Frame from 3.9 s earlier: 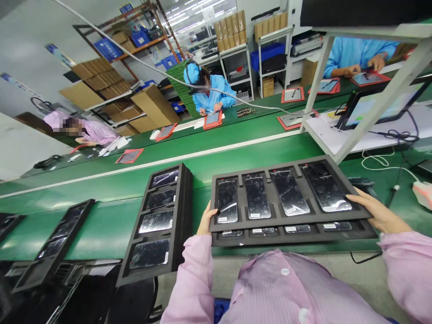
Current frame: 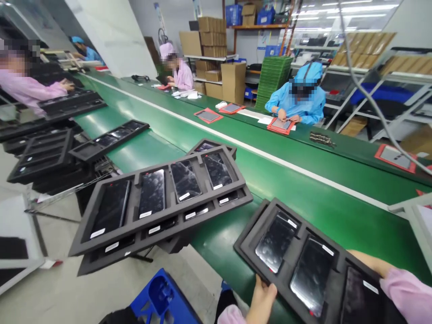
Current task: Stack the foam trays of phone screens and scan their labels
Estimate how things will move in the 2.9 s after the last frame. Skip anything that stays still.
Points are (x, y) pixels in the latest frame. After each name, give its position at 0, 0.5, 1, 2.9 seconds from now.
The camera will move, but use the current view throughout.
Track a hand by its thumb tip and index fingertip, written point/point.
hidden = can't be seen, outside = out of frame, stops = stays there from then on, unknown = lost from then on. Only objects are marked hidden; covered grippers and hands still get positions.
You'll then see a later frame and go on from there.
black foam tray of phone screens: (331, 279) (333, 277) (299, 261) (331, 292)
left hand: (271, 284)/(274, 266) (309, 223)/(311, 227) (218, 250)/(216, 242) (251, 244)/(249, 234)

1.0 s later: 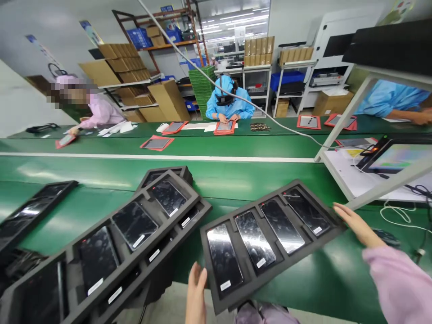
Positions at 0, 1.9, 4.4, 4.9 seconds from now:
black foam tray of phone screens: (116, 241) (116, 241) (122, 241) (172, 212)
black foam tray of phone screens: (269, 234) (286, 245) (263, 207) (263, 207)
left hand: (202, 269)/(200, 263) (225, 245)/(224, 237) (182, 205)/(191, 201) unknown
right hand: (334, 210)/(335, 216) (361, 258)/(361, 259) (160, 241)/(154, 244) (201, 223)/(197, 225)

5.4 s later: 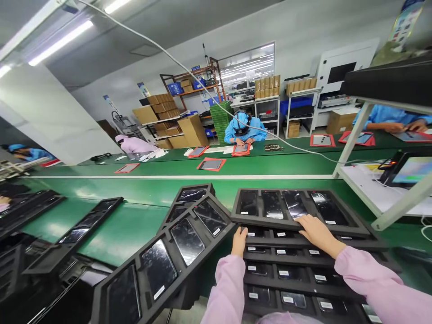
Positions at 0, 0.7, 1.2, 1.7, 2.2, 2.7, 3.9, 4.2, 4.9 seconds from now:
black foam tray of phone screens: (285, 208) (297, 208) (289, 209) stops
black foam tray of phone screens: (290, 225) (299, 237) stops
black handheld barcode scanner: (412, 259) (412, 259) (412, 259) (412, 259) (412, 259) (428, 259) (377, 231) (341, 230) (302, 234)
right hand: (301, 224)/(294, 221) (312, 226)/(310, 225) (301, 229)/(303, 227) (294, 210)/(299, 203) (297, 208)/(300, 206) (411, 261)/(428, 268) (364, 229)/(369, 222) (335, 230)/(337, 221) (307, 232)/(310, 219)

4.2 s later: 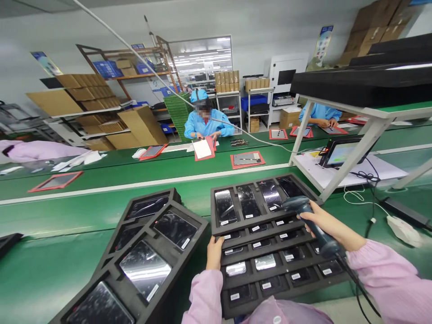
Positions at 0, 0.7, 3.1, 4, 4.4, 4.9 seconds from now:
black handheld barcode scanner: (309, 216) (289, 225) (271, 247) (314, 234) (341, 227) (347, 240)
right hand: (299, 214)/(299, 205) (279, 222)/(279, 208) (265, 243)/(271, 224) (304, 233)/(303, 215) (328, 225)/(325, 210) (334, 238)/(330, 220)

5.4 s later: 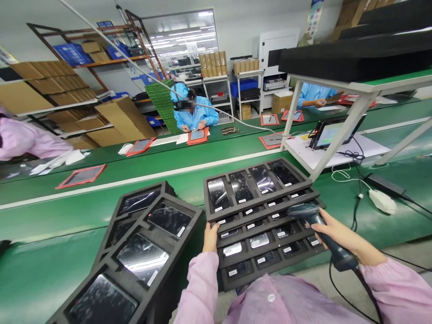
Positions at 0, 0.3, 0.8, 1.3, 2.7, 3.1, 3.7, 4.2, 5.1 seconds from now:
black handheld barcode scanner: (317, 223) (307, 226) (275, 239) (246, 250) (279, 261) (309, 248) (338, 236) (347, 242) (342, 265)
right hand: (309, 224)/(306, 207) (298, 227)/(297, 209) (266, 242)/(269, 220) (235, 254)/(245, 228) (268, 264)/(276, 238) (296, 247)/(300, 228) (326, 236)/(325, 217) (337, 242)/(333, 222) (336, 266)/(334, 242)

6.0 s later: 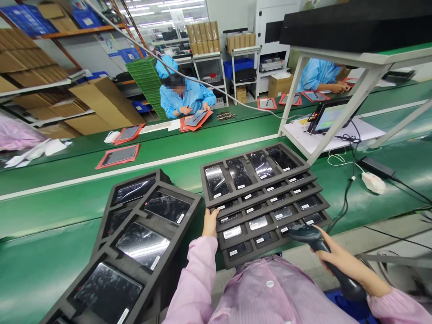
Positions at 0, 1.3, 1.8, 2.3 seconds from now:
black handheld barcode scanner: (320, 245) (279, 267) (257, 267) (293, 243)
right hand: (318, 251)/(313, 224) (270, 271)/(273, 244) (247, 276)/(257, 249) (287, 244)/(288, 231)

